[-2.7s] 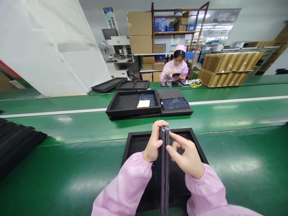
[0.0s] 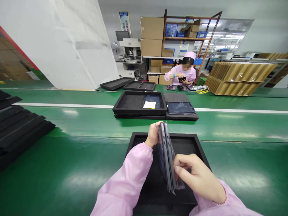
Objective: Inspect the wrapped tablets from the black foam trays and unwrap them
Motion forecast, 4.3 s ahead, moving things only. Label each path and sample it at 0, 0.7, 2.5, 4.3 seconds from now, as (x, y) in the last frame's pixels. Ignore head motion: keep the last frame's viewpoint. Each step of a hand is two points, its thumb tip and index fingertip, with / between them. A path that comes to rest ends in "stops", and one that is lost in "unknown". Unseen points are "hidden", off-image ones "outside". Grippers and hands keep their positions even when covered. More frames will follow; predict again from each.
gray tablet in clear wrap: (164, 157) (166, 159) (167, 170) (166, 176)
gray tablet in clear wrap: (170, 157) (172, 159) (172, 168) (170, 176)
left hand: (157, 122)/(161, 132) (159, 123)/(160, 132) (151, 122)/(155, 128) (150, 126)/(159, 128)
right hand: (175, 171)/(181, 178) (178, 175)/(182, 179) (173, 204)/(177, 204) (176, 199)/(175, 198)

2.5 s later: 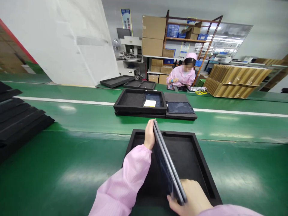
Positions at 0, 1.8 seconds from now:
gray tablet in clear wrap: (171, 163) (169, 170)

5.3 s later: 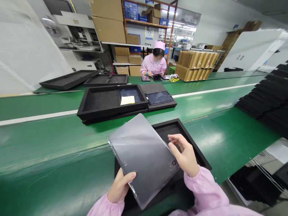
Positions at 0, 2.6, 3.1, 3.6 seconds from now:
gray tablet in clear wrap: (144, 163) (178, 149) stops
left hand: (136, 170)/(134, 162) (125, 179)/(125, 171) unknown

